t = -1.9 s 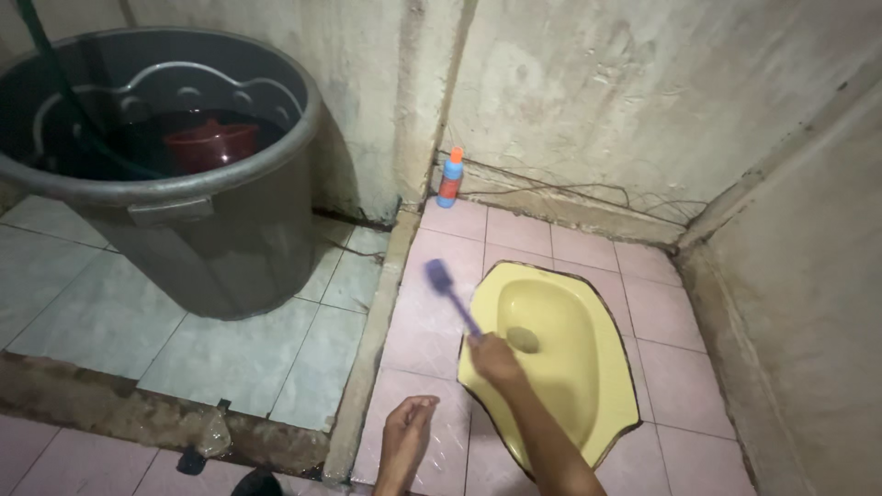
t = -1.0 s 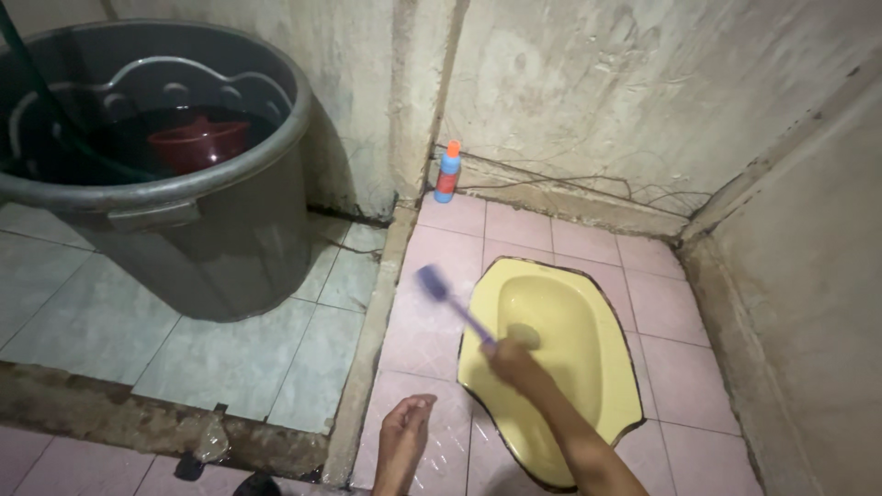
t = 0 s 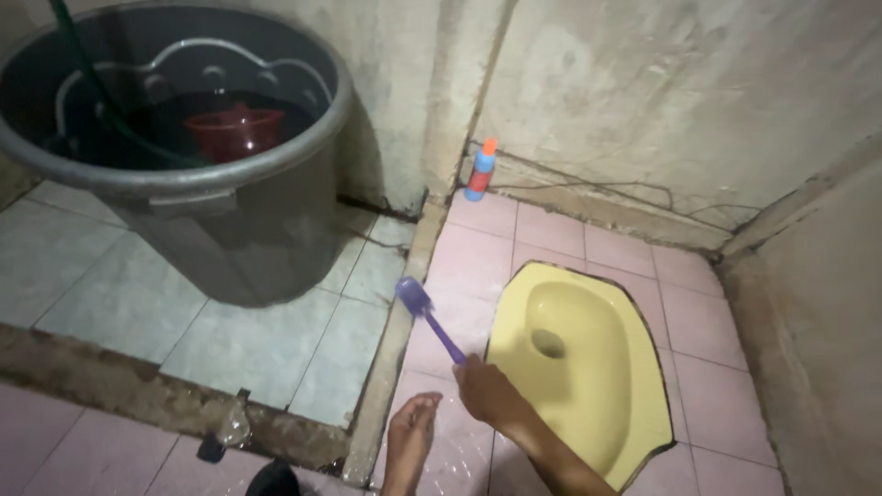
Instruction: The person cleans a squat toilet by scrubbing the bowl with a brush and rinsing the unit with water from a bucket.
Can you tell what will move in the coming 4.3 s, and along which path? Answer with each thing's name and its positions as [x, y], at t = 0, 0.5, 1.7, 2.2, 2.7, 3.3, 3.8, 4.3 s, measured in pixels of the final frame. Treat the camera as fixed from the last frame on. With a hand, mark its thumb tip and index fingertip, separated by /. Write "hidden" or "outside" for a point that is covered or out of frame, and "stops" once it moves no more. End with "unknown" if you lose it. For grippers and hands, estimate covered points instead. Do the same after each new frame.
purple toilet brush: [436, 325] [429, 309] [427, 347] [424, 346] [432, 344] [440, 326] [436, 345] [421, 325]
left hand: [431, 403]/[441, 399] [422, 404]/[429, 399] [431, 412]/[437, 412] [431, 413]/[437, 411] [432, 416]/[440, 414] [434, 415]/[442, 415] [448, 390]/[443, 388] [429, 370]/[413, 363]
right hand: [456, 372]/[460, 372] [449, 346]/[458, 355] [455, 387]/[468, 401] [453, 394]/[464, 404] [455, 388]/[467, 392] [466, 366]/[480, 374] [454, 408]/[442, 392] [520, 405]/[521, 399]

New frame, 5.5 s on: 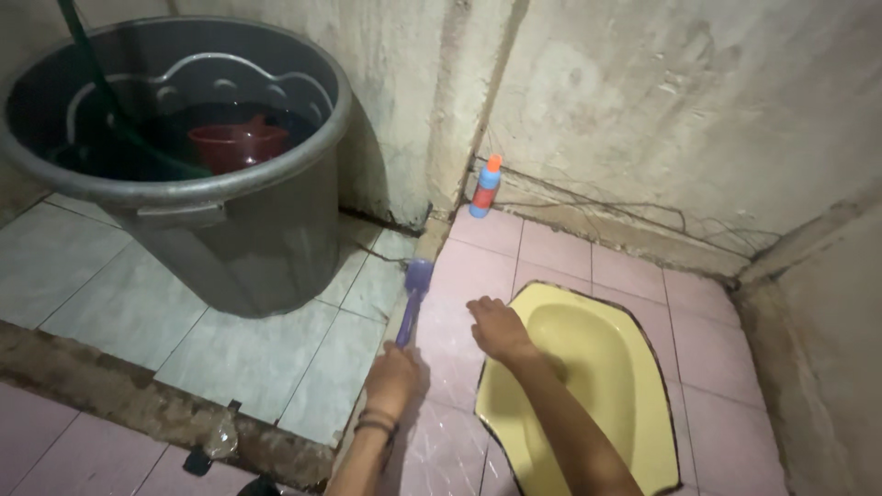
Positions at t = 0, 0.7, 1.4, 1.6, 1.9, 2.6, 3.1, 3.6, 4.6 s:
purple toilet brush: [411, 310] [417, 295] [421, 281] [412, 318] [426, 256] [418, 282] [413, 282] [423, 255] [425, 246]
left hand: [408, 350]/[394, 353] [416, 338]/[403, 342] [425, 314]/[416, 318] [406, 365]/[395, 373] [423, 286]/[410, 290] [417, 319]/[403, 325] [414, 318]/[399, 325] [422, 287]/[414, 296] [424, 273]/[413, 280]
right hand: [476, 327]/[470, 306] [496, 306]/[494, 294] [490, 312]/[487, 299] [490, 310]/[489, 298] [494, 312]/[492, 302] [491, 317]/[490, 308] [492, 314]/[491, 305] [492, 317]/[489, 310] [492, 320]/[492, 314]

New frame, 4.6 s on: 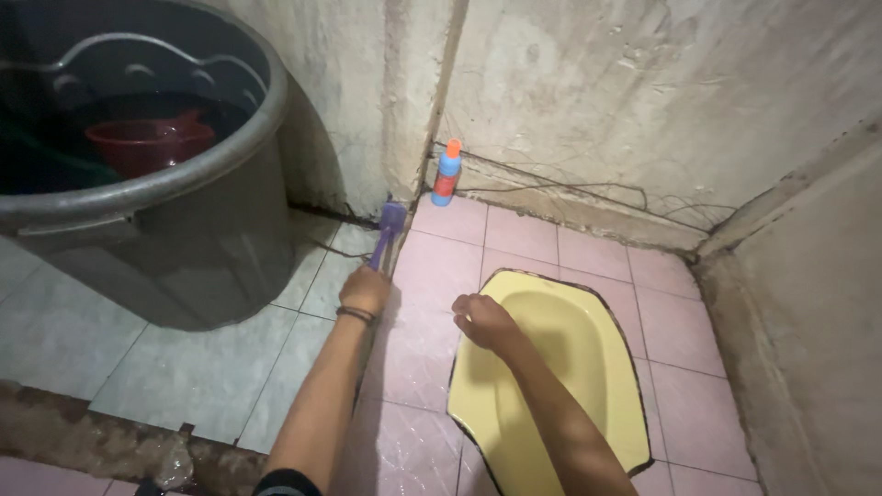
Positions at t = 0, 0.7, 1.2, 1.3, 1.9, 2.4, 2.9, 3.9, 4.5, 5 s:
purple toilet brush: [383, 242] [373, 280] [366, 291] [361, 321] [379, 278] [392, 279] [401, 340] [395, 256] [406, 294] [443, 346]
left hand: [384, 272]/[373, 280] [373, 323]/[360, 334] [371, 343]/[351, 350] [363, 370]/[347, 384] [376, 313]/[367, 330] [387, 320]/[376, 328] [393, 399]/[380, 408] [391, 293]/[386, 303] [400, 333]/[388, 344] [437, 388]/[415, 400]
right hand: [459, 319]/[458, 312] [462, 320]/[462, 313] [464, 321]/[464, 317] [463, 322]/[462, 315] [469, 324]/[469, 319] [471, 326]/[471, 320] [473, 327]/[472, 321] [490, 331]/[489, 327] [491, 333]/[490, 329] [508, 332]/[504, 331]

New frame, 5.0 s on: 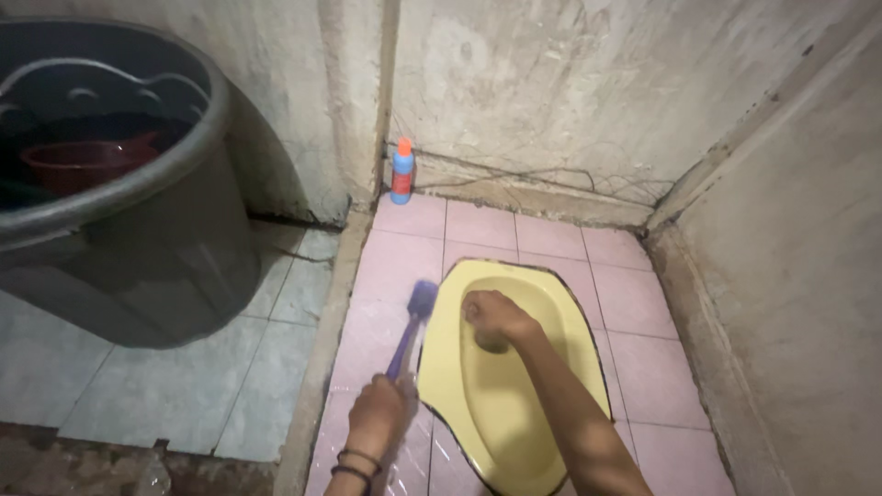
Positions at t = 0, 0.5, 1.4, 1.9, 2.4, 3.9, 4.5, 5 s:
purple toilet brush: [411, 332] [394, 296] [408, 308] [397, 302] [366, 271] [378, 292] [365, 303] [359, 323]
left hand: [408, 372]/[389, 387] [395, 335]/[384, 350] [398, 353]/[389, 375] [391, 347]/[377, 360] [364, 307]/[355, 319] [378, 335]/[372, 350] [364, 347]/[356, 362] [354, 370]/[343, 384]
right hand: [470, 312]/[467, 313] [477, 317]/[479, 315] [483, 323]/[477, 333] [499, 339]/[499, 339] [483, 327]/[480, 324] [488, 334]/[492, 340] [492, 328]/[489, 324] [494, 326]/[493, 321]

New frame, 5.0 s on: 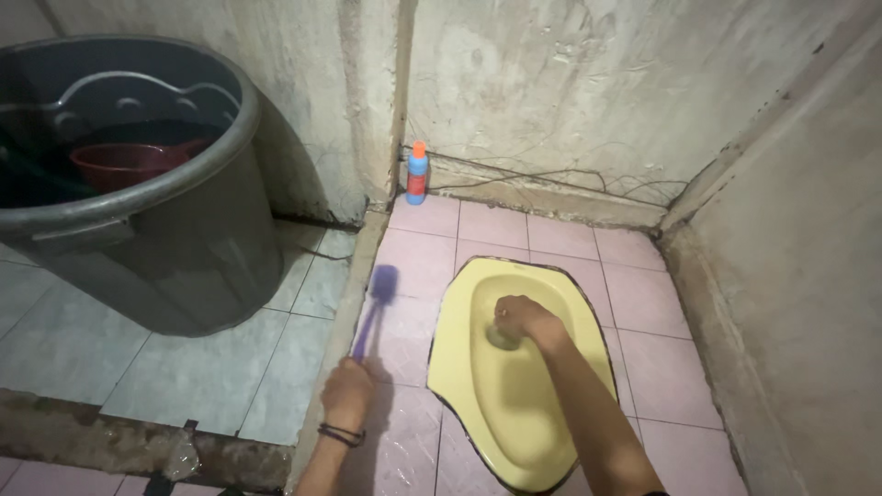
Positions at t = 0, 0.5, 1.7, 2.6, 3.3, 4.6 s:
purple toilet brush: [372, 316] [409, 329] [352, 328] [349, 287] [362, 281] [350, 288]
left hand: [367, 359]/[357, 372] [400, 375]/[386, 389] [350, 380]/[339, 391] [351, 328]/[343, 338] [361, 320]/[356, 333] [349, 335]/[343, 343]
right hand: [500, 321]/[499, 318] [513, 321]/[515, 318] [494, 326]/[496, 322] [490, 327]/[495, 333] [499, 335]/[502, 338] [455, 311]/[455, 316]

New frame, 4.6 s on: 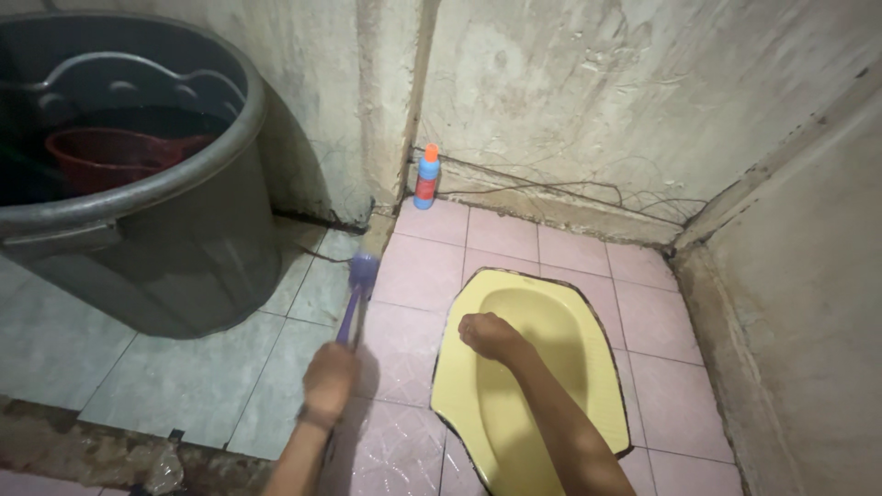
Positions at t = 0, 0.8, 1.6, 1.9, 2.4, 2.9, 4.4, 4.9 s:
purple toilet brush: [354, 300] [362, 259] [372, 258] [410, 316] [431, 301] [415, 288] [399, 303] [428, 344]
left hand: [352, 352]/[344, 359] [364, 292]/[338, 290] [375, 296]/[358, 292] [399, 358]/[382, 359] [424, 337]/[408, 339] [413, 328]/[396, 335] [385, 351]/[375, 359] [420, 394]/[399, 402]
right hand: [466, 331]/[466, 335] [467, 333]/[468, 335] [469, 336]/[469, 337] [471, 339]/[471, 338] [496, 340]/[494, 347] [503, 339]/[503, 339] [521, 356]/[522, 355] [520, 349]/[518, 351]

